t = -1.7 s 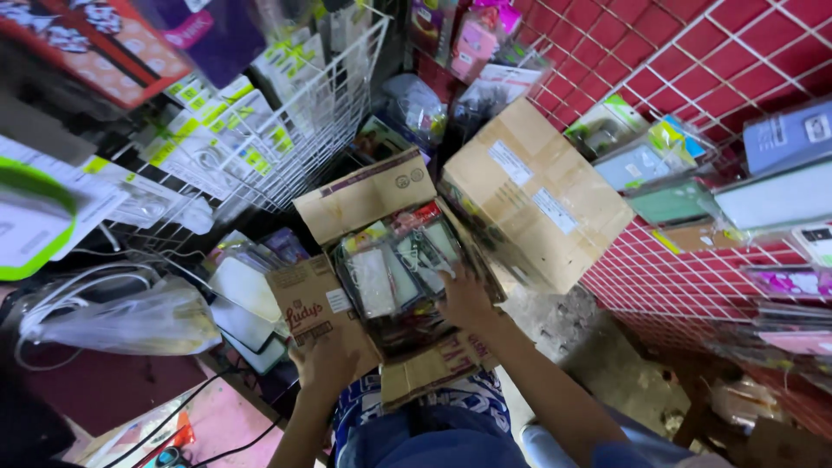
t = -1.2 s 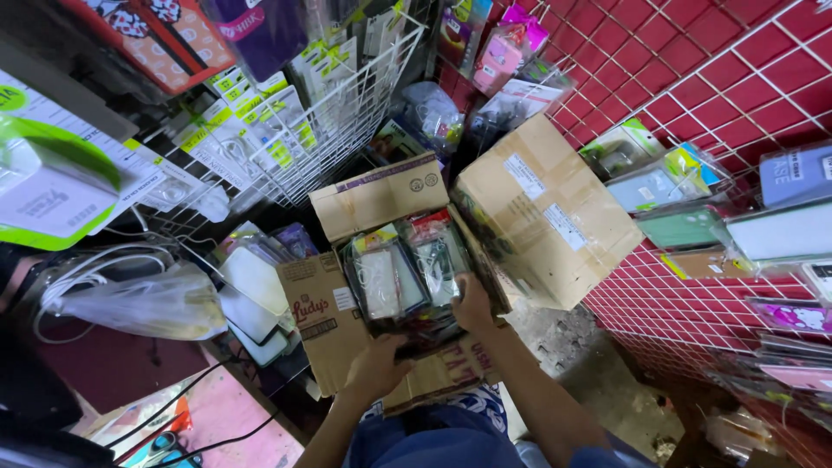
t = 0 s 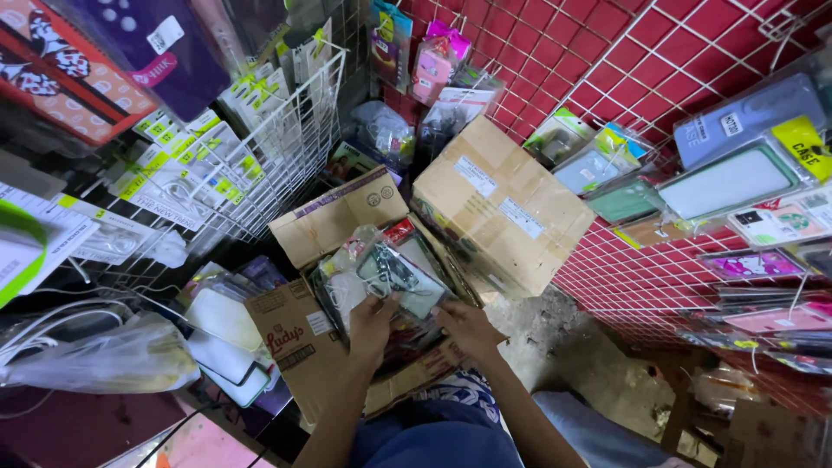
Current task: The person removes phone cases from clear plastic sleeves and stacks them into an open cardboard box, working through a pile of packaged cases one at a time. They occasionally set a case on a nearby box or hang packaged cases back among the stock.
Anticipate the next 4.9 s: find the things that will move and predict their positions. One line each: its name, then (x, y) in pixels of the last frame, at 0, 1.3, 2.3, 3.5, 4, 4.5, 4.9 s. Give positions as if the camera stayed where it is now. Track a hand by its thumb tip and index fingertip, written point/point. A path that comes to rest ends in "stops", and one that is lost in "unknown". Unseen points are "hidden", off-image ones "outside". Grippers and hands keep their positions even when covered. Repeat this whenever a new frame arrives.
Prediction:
black-edged printed phone case: (403, 279) (408, 301) (432, 299) (468, 257) (488, 236) (494, 167) (480, 141)
clear plastic sleeve with pale header: (387, 266) (333, 267) (286, 243) (458, 243) (478, 213) (492, 160) (486, 137)
left hand: (395, 294)/(400, 300) (371, 297)/(371, 304) (315, 281)/(321, 279) (455, 313)/(455, 270) (465, 273)/(468, 242) (469, 195)/(462, 165) (456, 179)/(445, 150)
right hand: (436, 311)/(437, 314) (452, 318)/(449, 317) (454, 299)/(441, 299) (456, 298)/(468, 274) (478, 259)/(485, 239) (486, 191)/(488, 174) (464, 181)/(473, 158)

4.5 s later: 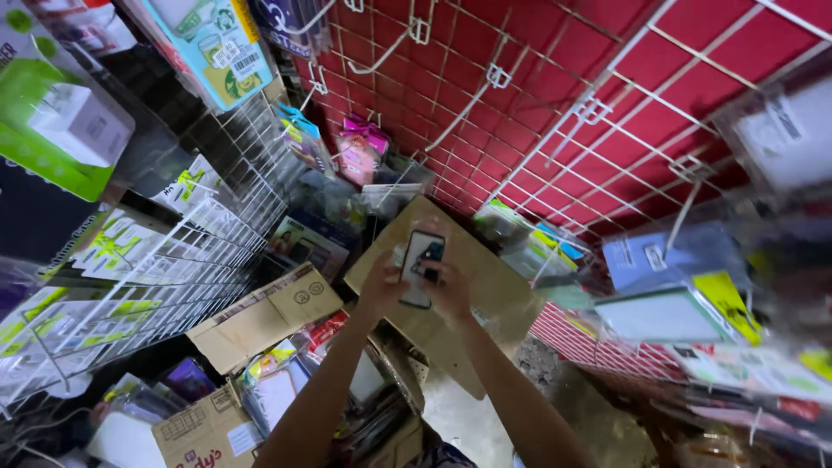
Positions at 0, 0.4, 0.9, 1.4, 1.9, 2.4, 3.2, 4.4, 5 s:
black-edged printed phone case: (421, 268) (406, 241) stops
clear plastic sleeve with pale header: (424, 254) (415, 231) stops
pink phone case: (277, 396) (277, 396) (277, 396) (277, 396) (285, 410) (299, 413) (294, 395) (301, 372) (300, 370)
clear plastic sleeve with white print: (276, 391) (276, 391) (276, 391) (276, 391) (282, 404) (297, 407) (290, 390) (288, 361) (289, 362)
left hand: (407, 285)/(398, 253) (392, 271)/(377, 241) (390, 276)/(374, 250) (345, 362)/(344, 344) (303, 438)/(284, 416) (296, 422)/(279, 415) (284, 412)/(282, 414) (272, 412)/(273, 405) (262, 413)/(272, 406)
right hand: (421, 284)/(423, 266) (398, 274)/(407, 248) (397, 279)/(416, 248) (373, 317)/(375, 293) (337, 438)/(339, 411) (308, 467)/(308, 434) (308, 462)/(310, 456) (337, 424)/(334, 412) (349, 438)/(347, 426)

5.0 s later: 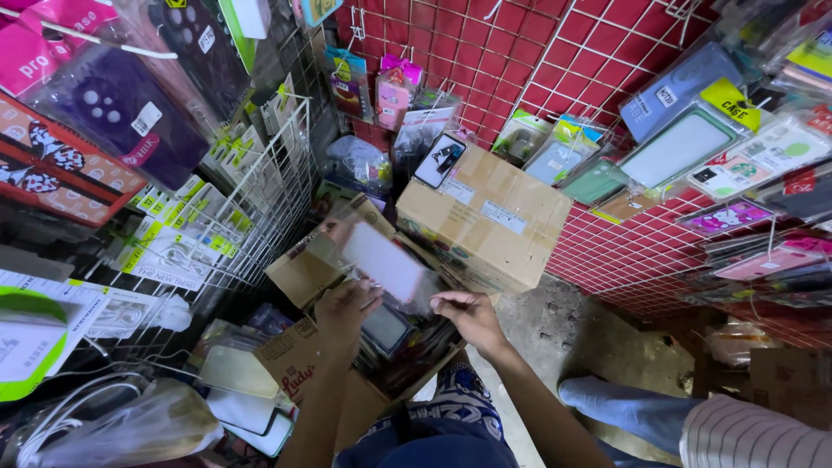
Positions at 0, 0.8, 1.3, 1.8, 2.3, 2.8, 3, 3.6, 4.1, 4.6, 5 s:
pink phone case: (383, 261) (403, 271) (415, 288) (452, 283) (488, 254) (464, 220) (462, 205) (472, 179) (455, 149) (442, 148) (442, 148)
clear plastic sleeve with white print: (373, 255) (373, 258) (354, 261) (321, 255) (404, 254) (452, 206) (453, 193) (477, 170) (460, 144) (446, 142) (446, 142)
blue phone case: (383, 329) (383, 329) (383, 329) (383, 329) (383, 329) (383, 329) (383, 329) (383, 329) (383, 329) (383, 329) (376, 312)
clear sleeve with yellow header: (378, 324) (378, 324) (378, 324) (378, 324) (378, 324) (378, 324) (378, 324) (378, 324) (378, 324) (378, 324) (368, 306)
left hand: (364, 286)/(369, 283) (370, 291)/(376, 285) (357, 285)/(364, 284) (326, 274)/(327, 269) (399, 278)/(400, 272) (450, 241)/(444, 239) (462, 236)/(449, 225) (445, 197)/(438, 189) (426, 186)/(413, 173) (383, 295)/(366, 289) (392, 331)/(371, 329)
right hand: (437, 305)/(432, 299) (437, 300)/(435, 293) (423, 333)/(430, 289) (464, 322)/(466, 293) (515, 267)/(476, 266) (466, 265)/(474, 243) (468, 257)/(474, 238) (489, 183)/(489, 176) (466, 160)/(475, 148) (428, 279)/(424, 268) (427, 362)/(405, 333)

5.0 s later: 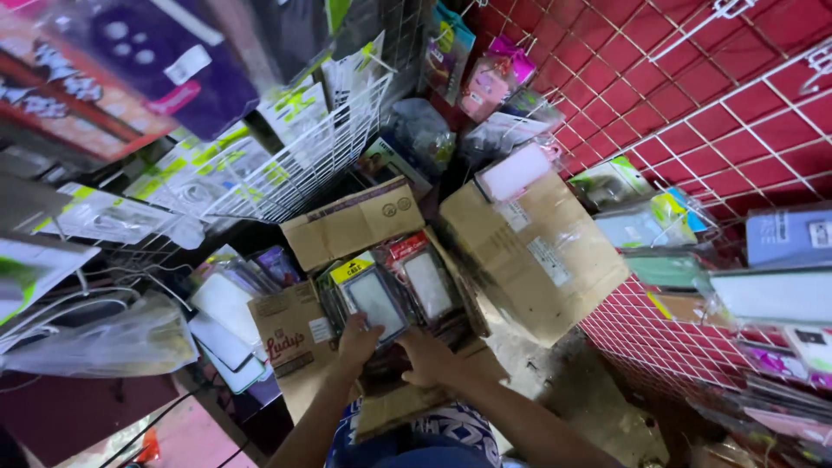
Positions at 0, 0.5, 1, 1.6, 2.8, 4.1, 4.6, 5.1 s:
blue phone case: (374, 303) (374, 304) (377, 293) (408, 278) (431, 324) (488, 336) (462, 298) (482, 286)
clear sleeve with yellow header: (369, 294) (369, 296) (370, 284) (400, 268) (362, 237) (403, 292) (462, 287) (489, 276)
left hand: (383, 327)/(364, 314) (377, 325)/(354, 315) (377, 316)/(375, 311) (388, 290)/(394, 297) (356, 269)/(362, 276) (384, 301)/(389, 306) (449, 325)/(454, 305) (460, 286)/(471, 277)
right hand: (405, 379)/(394, 340) (396, 367)/(402, 335) (410, 330)/(410, 330) (435, 319)/(430, 321) (423, 357)/(444, 328) (486, 354)/(474, 330) (440, 339)/(458, 324) (508, 294)/(507, 276)

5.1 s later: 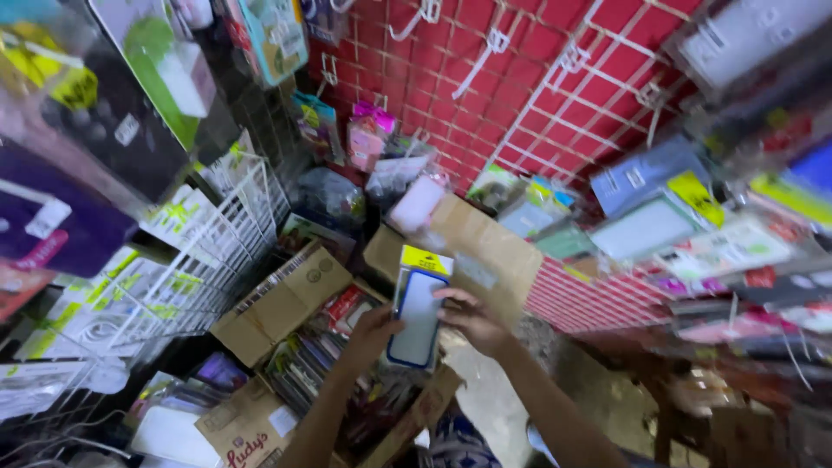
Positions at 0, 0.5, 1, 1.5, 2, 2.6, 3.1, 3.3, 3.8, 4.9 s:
blue phone case: (417, 319) (438, 215) (418, 204) stops
clear sleeve with yellow header: (420, 307) (443, 206) (425, 198) stops
dark red-edged phone case: (360, 321) (360, 321) (360, 321) (360, 321) (375, 333) (376, 350) (361, 368) (356, 359) (351, 353) (353, 365)
clear sleeve with red header: (354, 315) (354, 315) (354, 315) (354, 315) (369, 326) (375, 340) (360, 357) (355, 349) (350, 342) (350, 354)
left hand: (401, 326)/(408, 314) (402, 245)/(400, 233) (388, 234)/(380, 218) (355, 305)/(338, 287) (375, 381)/(370, 372) (371, 385)/(362, 377) (358, 385)/(355, 392) (349, 382)/(347, 384) (350, 375)/(346, 379) (352, 387)/(349, 389)
right hand: (441, 317)/(435, 301) (459, 217)/(457, 199) (432, 217)/(431, 198) (429, 234)/(436, 207) (389, 367)/(381, 338) (390, 377)/(388, 357) (387, 388)/(381, 375) (388, 367)/(385, 369) (381, 387)/(380, 371) (386, 393)/(386, 384)

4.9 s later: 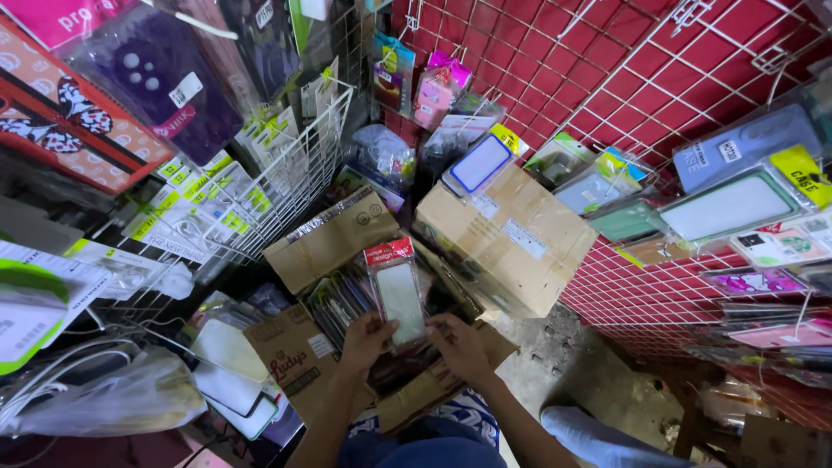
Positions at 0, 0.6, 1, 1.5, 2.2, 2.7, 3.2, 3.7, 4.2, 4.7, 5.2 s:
dark red-edged phone case: (399, 302) (395, 299) (399, 298) (407, 298) (406, 297) (404, 292) (396, 285) (398, 293) (416, 289) (423, 302) (426, 306)
clear sleeve with red header: (397, 292) (391, 289) (396, 288) (406, 289) (405, 287) (400, 282) (389, 275) (385, 281) (391, 266) (378, 257) (367, 249)
left hand: (396, 322)/(391, 324) (391, 320)/(385, 325) (394, 324)/(388, 316) (416, 334)/(397, 315) (412, 327)/(392, 310) (413, 326)/(395, 310) (412, 316)/(390, 300) (419, 323)/(406, 309) (389, 300)/(397, 297) (384, 294)/(395, 294) (370, 290)/(376, 289)
right hand: (430, 330)/(429, 323) (429, 336)/(431, 325) (426, 340)/(428, 334) (424, 340)/(427, 337) (426, 340)/(428, 340) (435, 336)/(431, 342) (430, 332)/(428, 328) (433, 325)/(429, 319) (442, 319)/(442, 311) (432, 334)/(441, 296) (429, 340)/(445, 298)

